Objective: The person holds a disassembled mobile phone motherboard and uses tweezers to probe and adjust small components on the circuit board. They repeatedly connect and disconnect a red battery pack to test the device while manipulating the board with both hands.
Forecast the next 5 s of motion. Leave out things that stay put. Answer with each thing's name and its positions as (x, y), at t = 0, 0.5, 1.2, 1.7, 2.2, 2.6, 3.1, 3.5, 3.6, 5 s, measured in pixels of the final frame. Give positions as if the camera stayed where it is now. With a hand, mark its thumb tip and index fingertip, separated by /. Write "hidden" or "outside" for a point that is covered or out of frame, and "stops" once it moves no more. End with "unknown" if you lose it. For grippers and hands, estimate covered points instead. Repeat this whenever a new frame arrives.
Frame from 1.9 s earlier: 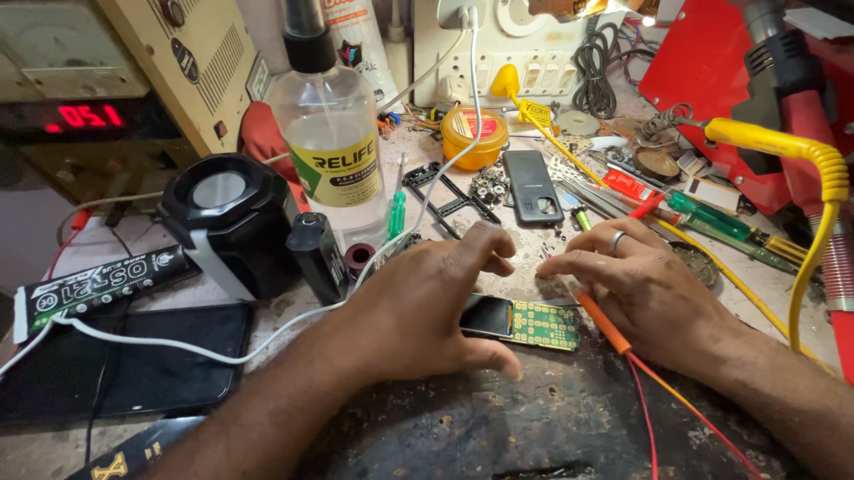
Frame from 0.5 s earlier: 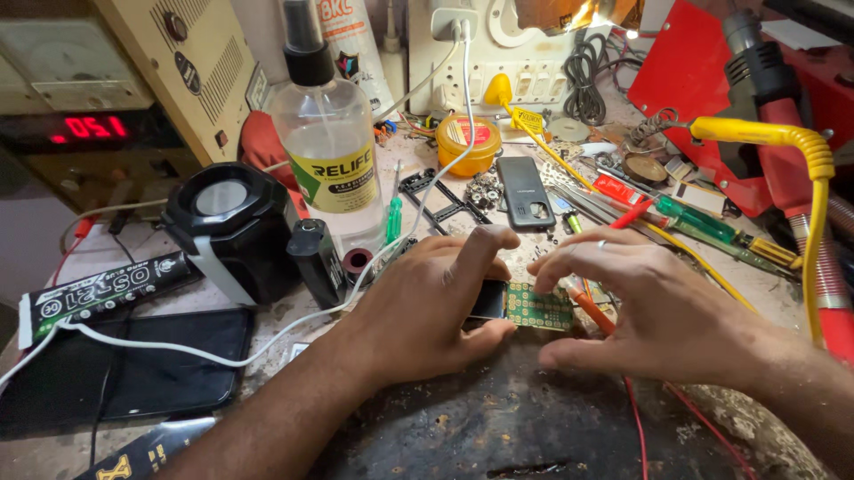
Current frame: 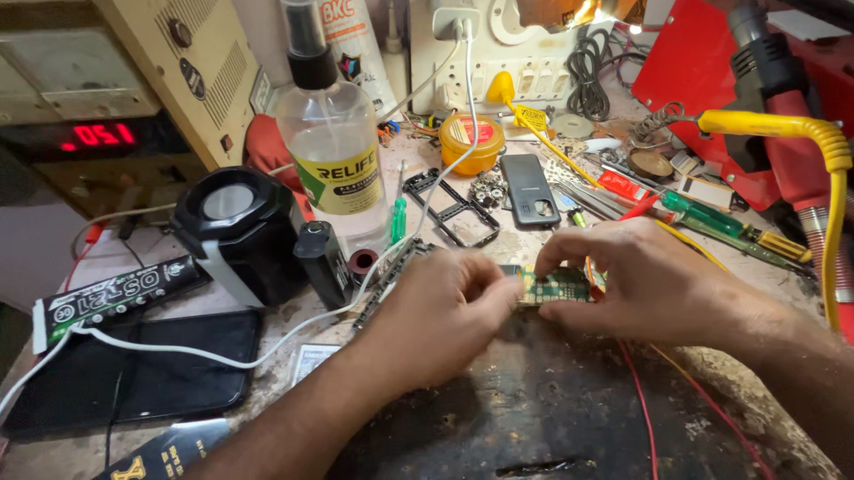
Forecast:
green phone motherboard with screen: (536, 287) (525, 253) (518, 265) (489, 282) (506, 293) (525, 287) (521, 279) (520, 282) (522, 284) (512, 271)
red battery pack: hidden outside outside outside (761, 310) (579, 262) (592, 242) (587, 261) (571, 273) (542, 298)
left hand: (512, 295)/(499, 308) (515, 259)/(519, 265) (523, 282)/(511, 256) (527, 286)/(504, 258) (503, 261)/(530, 250) (513, 267)/(546, 234) (504, 255)/(535, 225) (508, 261)/(536, 228) (511, 264)/(539, 232) (514, 265)/(535, 225)
right hand: (545, 317)/(541, 271) (530, 301)/(542, 249) (852, 353)/(844, 328) outside unknown

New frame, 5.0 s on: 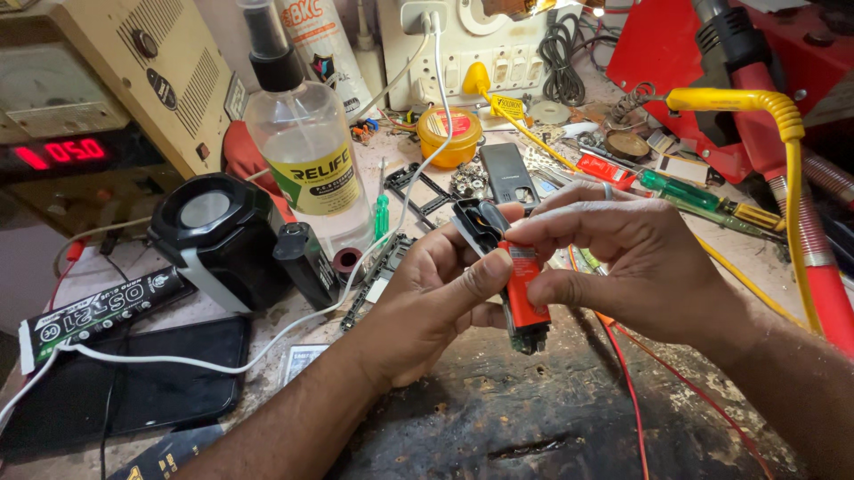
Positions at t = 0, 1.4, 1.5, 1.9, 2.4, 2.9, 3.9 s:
green phone motherboard with screen: (496, 260) (494, 244) (493, 244) (506, 227) (502, 240) (501, 245) (470, 210)
red battery pack: (524, 284) hidden hidden hidden hidden (495, 287) (461, 248)
left hand: (496, 254)/(517, 214) (498, 261)/(493, 239) (498, 259)/(493, 233) (492, 246)/(497, 212) (486, 255)/(490, 196) (490, 259)/(487, 206) (456, 227)/(452, 166)
right hand: (535, 297)/(514, 239) (517, 274)/(493, 231) (516, 271)/(492, 229) (537, 251)/(542, 202) (539, 268)/(564, 219) (537, 277)/(563, 227) (632, 225)/(641, 213)

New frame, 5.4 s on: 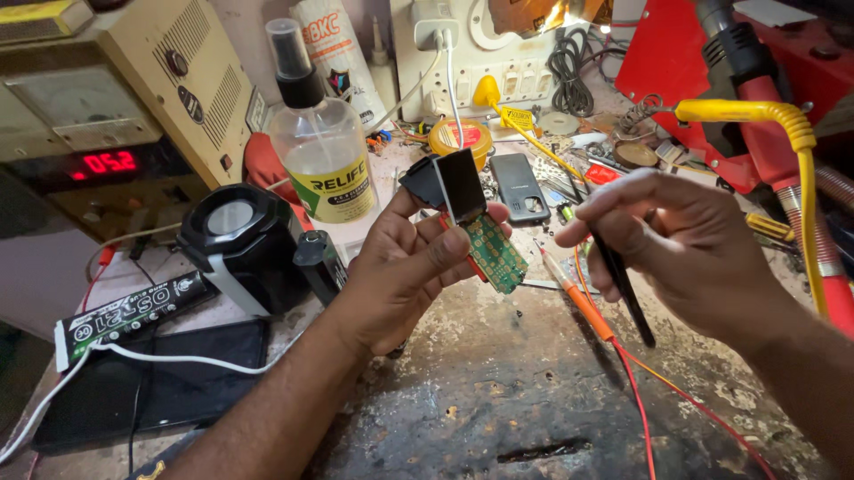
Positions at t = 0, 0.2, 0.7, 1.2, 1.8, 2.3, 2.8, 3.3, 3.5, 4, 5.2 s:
green phone motherboard with screen: (478, 223) (481, 223) (488, 228) (484, 225) (485, 228) (486, 231) (486, 232) (488, 235) (488, 234) (492, 239) (494, 241)
red battery pack: (471, 260) (477, 266) (481, 274) (476, 273) (475, 278) (475, 281) (475, 284) (478, 287) stops
long metal tweezers: (618, 273) (640, 184) (687, 238) (662, 254) (657, 266) (657, 266) (658, 270) (660, 269) (661, 270) (665, 274) (668, 278)
left hand: (462, 235)/(464, 182) (463, 234)/(465, 183) (469, 239)/(471, 184) (455, 230)/(470, 180) (454, 232)/(475, 181) (458, 239)/(475, 184) (454, 238)/(474, 182) (458, 240)/(476, 183) (460, 239)/(476, 182) (465, 242)/(481, 188) (465, 246)/(483, 191)
right hand: (615, 214)/(588, 205) (651, 220)/(622, 161) (600, 257)/(599, 223) (594, 260)/(591, 243) (589, 270)/(595, 258) (594, 274)/(597, 260) (594, 277)/(600, 263) (597, 275)/(602, 263) (596, 275)/(601, 264) (593, 279)/(605, 272) (588, 284)/(600, 278)

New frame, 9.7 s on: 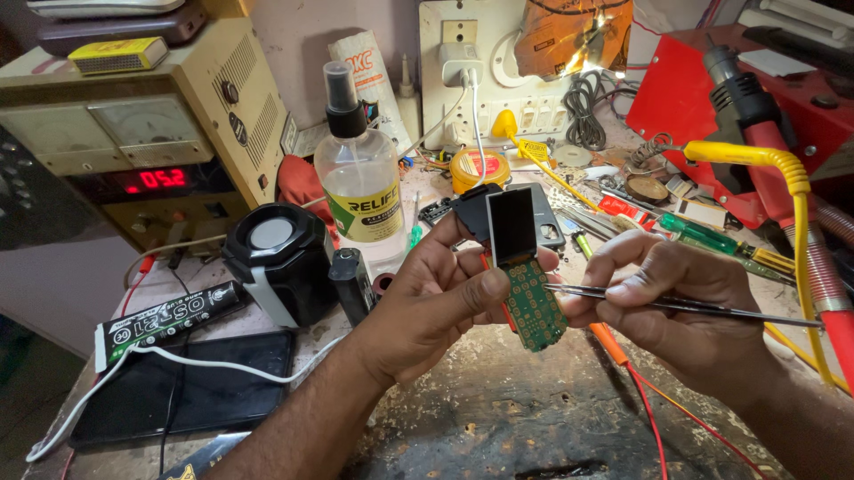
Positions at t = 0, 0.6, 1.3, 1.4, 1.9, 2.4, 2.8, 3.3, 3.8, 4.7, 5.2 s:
long metal tweezers: (683, 304) (683, 306) (683, 306) (684, 306) (684, 307) (685, 308) (685, 309) (686, 310) (687, 310) (687, 309) (693, 270)
right hand: (609, 312)/(617, 303) (608, 313)/(620, 306) (605, 312)/(618, 306) (606, 312)/(619, 307) (606, 312)/(618, 309) (605, 314)/(617, 310) (606, 314)/(620, 310) (605, 314)/(621, 310) (605, 314)/(621, 310) (605, 314)/(621, 310) (630, 262)/(611, 257)

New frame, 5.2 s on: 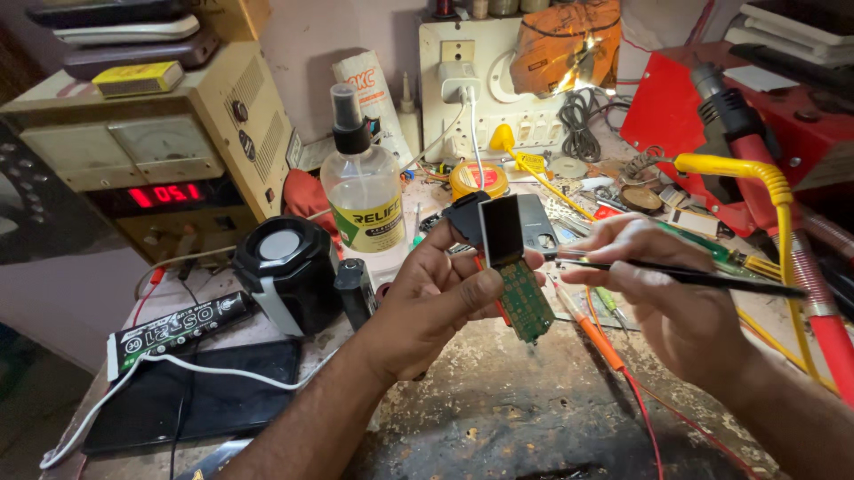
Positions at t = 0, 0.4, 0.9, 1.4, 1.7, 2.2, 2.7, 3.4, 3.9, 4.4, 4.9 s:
green phone motherboard with screen: (512, 267) (530, 248) (562, 217) (561, 219) (554, 219) (541, 220) (540, 220) (533, 224) stops
red battery pack: (500, 308) (523, 282) (561, 231) hidden hidden hidden hidden hidden hidden hidden hidden
long metal tweezers: (681, 276) (641, 242) (691, 240) (683, 234) (656, 249) (599, 292) (591, 294) (590, 299) (696, 223) (648, 198) (623, 211)
left hand: (498, 276)/(500, 221) (518, 251)/(517, 217) (547, 200)/(541, 207) (536, 205)/(551, 222) (534, 210)/(548, 218) (544, 230)/(537, 212) (543, 228)/(542, 209) (537, 229)/(536, 215) (533, 233)/(529, 220) stops
right hand: (621, 269)/(603, 264) (595, 256)/(558, 248) (589, 271)/(586, 238) (589, 264)/(585, 235) (571, 271)/(570, 241) (559, 285)/(557, 252) (552, 279)/(551, 250) (550, 285)/(550, 251) (672, 189)/(611, 225) (612, 205)/(581, 206) (603, 222)/(591, 227)

